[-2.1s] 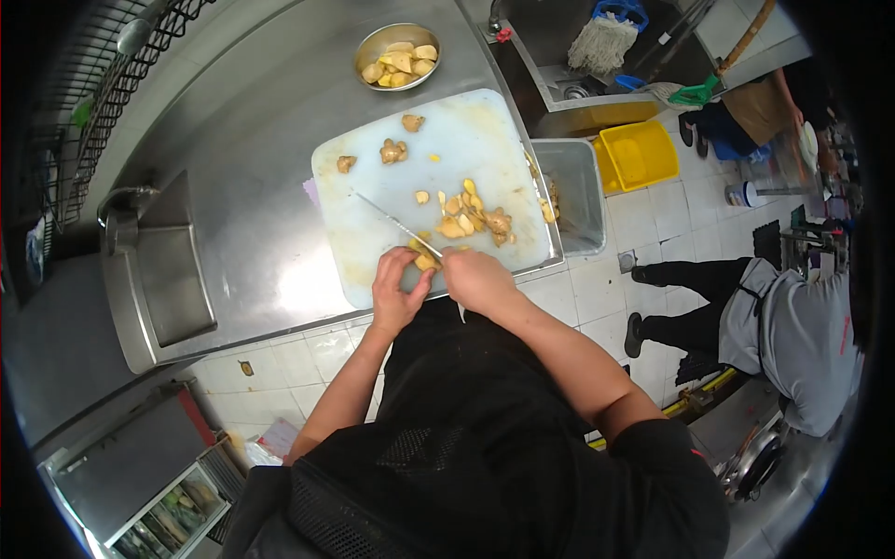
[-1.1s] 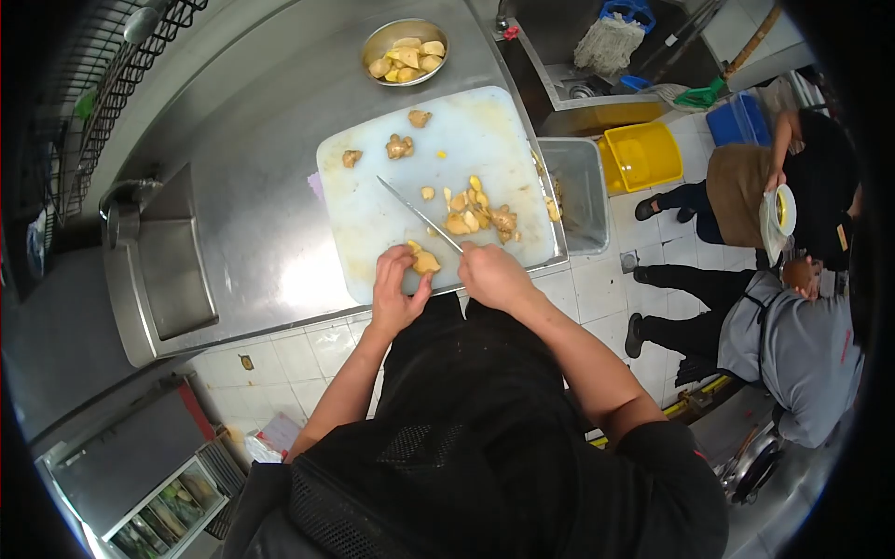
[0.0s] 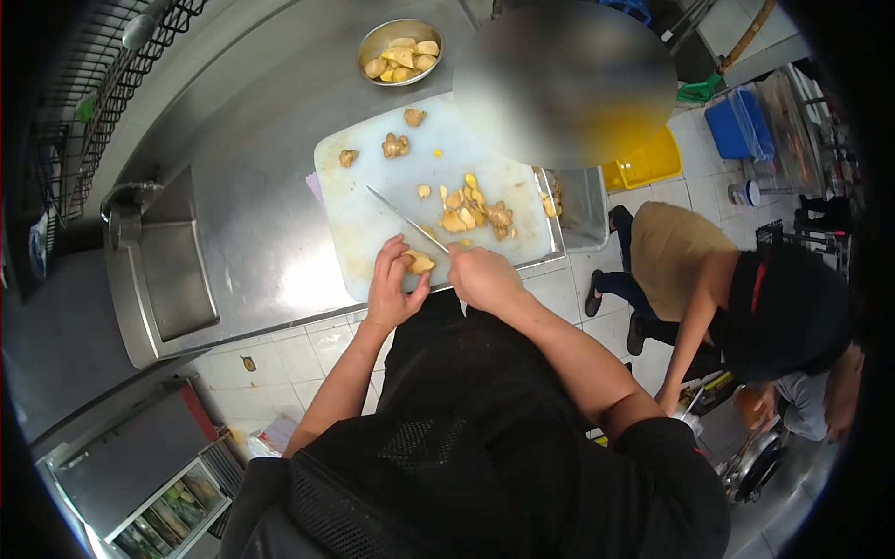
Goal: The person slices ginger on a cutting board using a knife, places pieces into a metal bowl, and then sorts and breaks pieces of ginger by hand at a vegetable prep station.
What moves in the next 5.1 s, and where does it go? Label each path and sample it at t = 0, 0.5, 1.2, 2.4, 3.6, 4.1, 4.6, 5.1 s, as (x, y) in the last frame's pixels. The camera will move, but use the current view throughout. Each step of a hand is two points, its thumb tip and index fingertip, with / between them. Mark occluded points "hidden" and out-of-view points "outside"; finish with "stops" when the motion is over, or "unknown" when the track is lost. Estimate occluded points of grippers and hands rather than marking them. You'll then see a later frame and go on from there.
steel cleaver with dark handle: (413, 224) (414, 234) (413, 254) (386, 243) (454, 222) (423, 228) (447, 236) (446, 244)
tapered yellow ginger chunk: (418, 263) (406, 256) hidden hidden (389, 260) (395, 261) (403, 250) (406, 244)
left hand: (425, 270)/(414, 254) (407, 261)/(401, 243) (410, 260)/(404, 248) (404, 253)/(393, 238) (382, 255)/(376, 239) (387, 255)/(379, 241) (402, 258)/(394, 244) (407, 246)/(402, 234)
right hand: (454, 263)/(460, 261) (461, 277)/(458, 269) (469, 297)/(468, 280) (447, 278)/(439, 251) (480, 261)/(483, 268) (462, 271)/(460, 261) (464, 265)/(466, 278) (463, 273)/(469, 287)

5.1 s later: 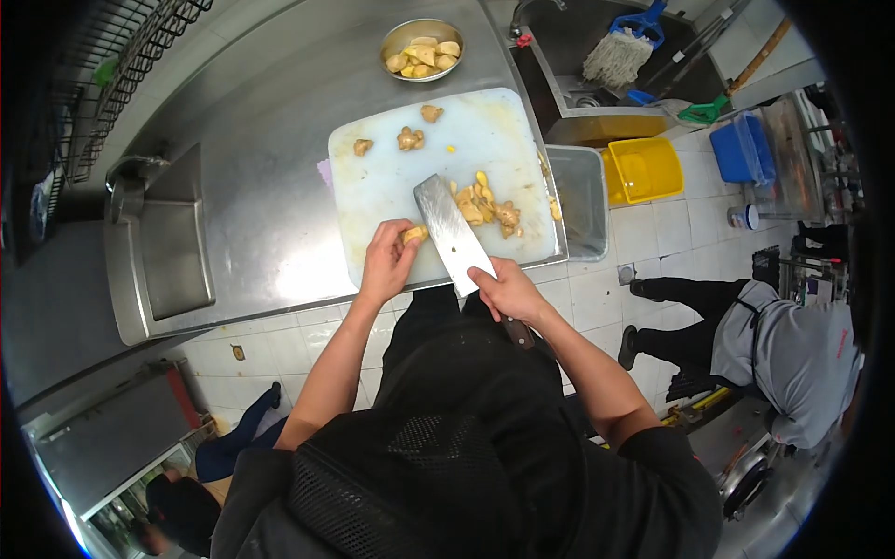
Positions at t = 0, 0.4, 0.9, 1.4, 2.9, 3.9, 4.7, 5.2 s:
steel cleaver with dark handle: (453, 238) (450, 235) (421, 227) (422, 230) (451, 226) (486, 230) (555, 219) (550, 228)
tapered yellow ginger chunk: (414, 235) (413, 234) (407, 235) (407, 236) (414, 229) (414, 54) (422, 55) (422, 55)
knobbly ginger piece: (508, 215) (508, 215) (508, 215) (508, 215) (508, 215) (508, 215) (508, 215) (438, 179)
left hand: (415, 237)/(411, 225) (415, 236)/(412, 224) (418, 235)/(410, 223) (423, 235)/(413, 222) (413, 227)/(410, 218) (413, 57)/(402, 58) (475, 206)/(479, 191) (446, 188)/(432, 170)
right hand: (468, 267)/(472, 282) (463, 264)/(467, 279) (465, 275)/(468, 267) (462, 281)/(466, 270) (467, 255)/(469, 263) (499, 266)/(502, 273) (556, 264)/(552, 266) (564, 274)/(560, 278)

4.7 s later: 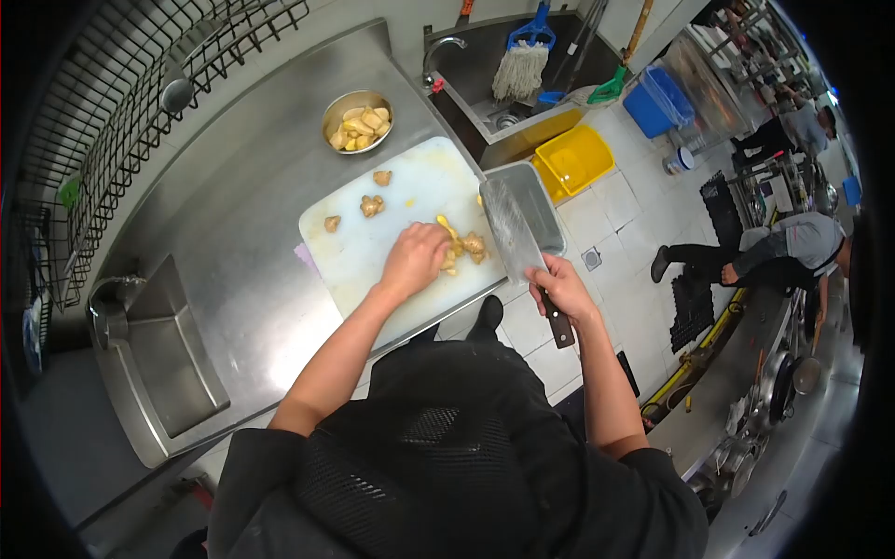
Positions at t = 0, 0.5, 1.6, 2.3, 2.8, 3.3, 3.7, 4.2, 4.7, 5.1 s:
steel cleaver with dark handle: (513, 232) (511, 242) (411, 264) (420, 278) (410, 255) (413, 259) (414, 266) (397, 254) (415, 276) (413, 276)
knobbly ginger piece: (474, 245) (409, 232) (400, 272) (400, 273) (399, 277) (403, 272) (404, 276) stops
left hand: (445, 244)/(443, 232) (416, 238)/(399, 226) (403, 276)/(397, 262) (405, 276)/(398, 262) (404, 275)/(398, 263) (397, 264)/(396, 258) (399, 268)/(397, 259) (398, 269)/(396, 258) (402, 271)/(399, 270) (402, 272)/(400, 268)
right hand: (527, 268)/(524, 270) (537, 274)/(534, 279) (442, 305)/(451, 303) (454, 318)/(464, 315) (444, 287)/(450, 282) (445, 300)/(450, 295) (444, 303)/(451, 301) (429, 288)/(434, 285) (451, 313)/(458, 311) (455, 312)/(455, 303)

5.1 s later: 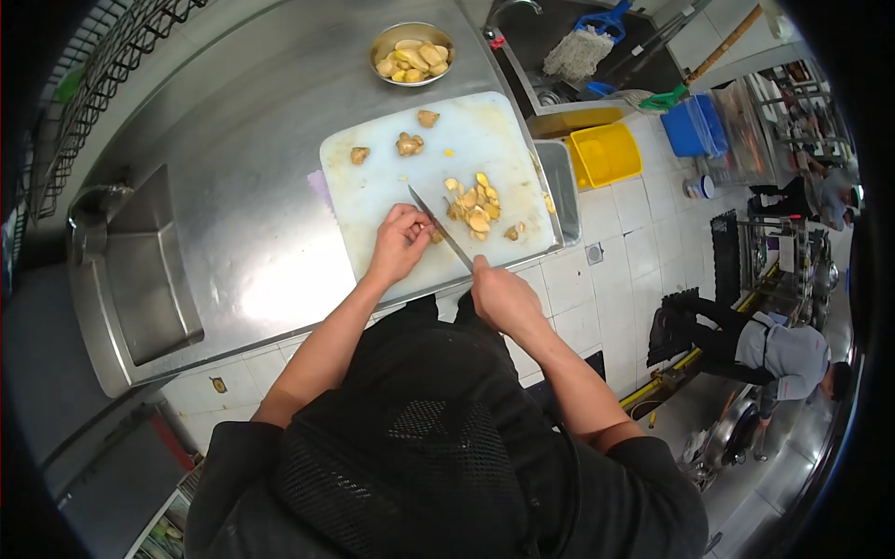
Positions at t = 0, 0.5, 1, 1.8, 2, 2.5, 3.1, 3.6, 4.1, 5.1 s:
steel cleaver with dark handle: (443, 232) (447, 229) (442, 213) (451, 225) (449, 234) (463, 209) (435, 246) (430, 249) (443, 218) (440, 217)
knobbly ginger piece: (431, 233) (435, 234) (436, 234) (433, 231) (431, 231) (443, 253) hidden hidden (433, 243) (435, 242)
left hand: (429, 225)/(427, 220) (433, 227)/(435, 221) (435, 228)/(434, 224) (431, 223)/(432, 221) (432, 225)/(433, 221) (437, 254)/(441, 244) (429, 252)/(427, 239) (426, 256)/(424, 242) (432, 247)/(427, 238) (437, 246)/(432, 235)
right hand: (481, 281)/(482, 271) (481, 277)/(487, 273) (472, 257)/(478, 251) (482, 276)/(482, 268) (479, 290)/(478, 279) (483, 253)/(492, 251) (476, 293)/(476, 276) (472, 298)/(471, 278) (469, 250)/(464, 249) (474, 243)/(473, 245)

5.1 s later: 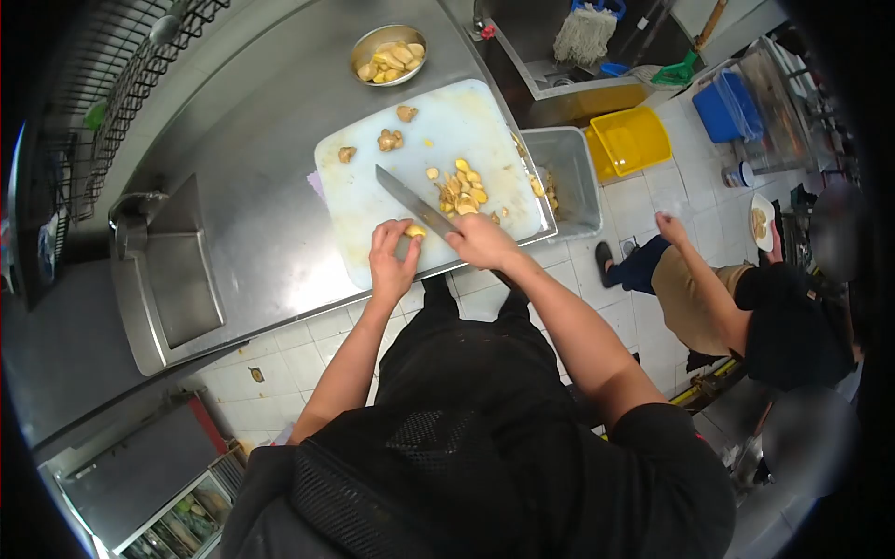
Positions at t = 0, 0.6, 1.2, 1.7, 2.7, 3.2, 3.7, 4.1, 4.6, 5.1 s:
steel cleaver with dark handle: (417, 205) (416, 241) (441, 204) (417, 213) (421, 230) (431, 237) (436, 215) (426, 232) (418, 223) (422, 205)
right hand: (451, 230)/(454, 232) (465, 278)/(469, 276) (474, 236)/(477, 232) (458, 255)/(460, 247) (473, 275)/(466, 248) (492, 279)/(481, 252) (470, 243)/(471, 239) (480, 280)/(474, 253) (468, 266)/(465, 243) (457, 235)/(456, 227)

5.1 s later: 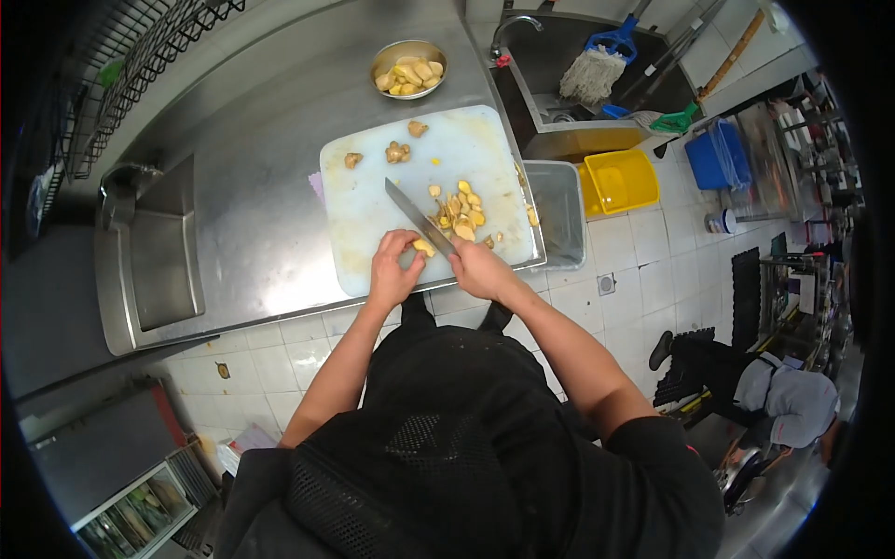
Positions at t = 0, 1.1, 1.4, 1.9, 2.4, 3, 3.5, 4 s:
steel cleaver with dark handle: (422, 221) (413, 224) (422, 230) (424, 241) (426, 226) (442, 232) (437, 227) (437, 226)
right hand: (453, 254)/(453, 246) (453, 257)/(449, 250) (469, 272)/(464, 263) (476, 278)/(470, 270) (471, 271)/(472, 262) (481, 277)/(485, 277) (472, 268)/(476, 270) (469, 266)/(476, 272)

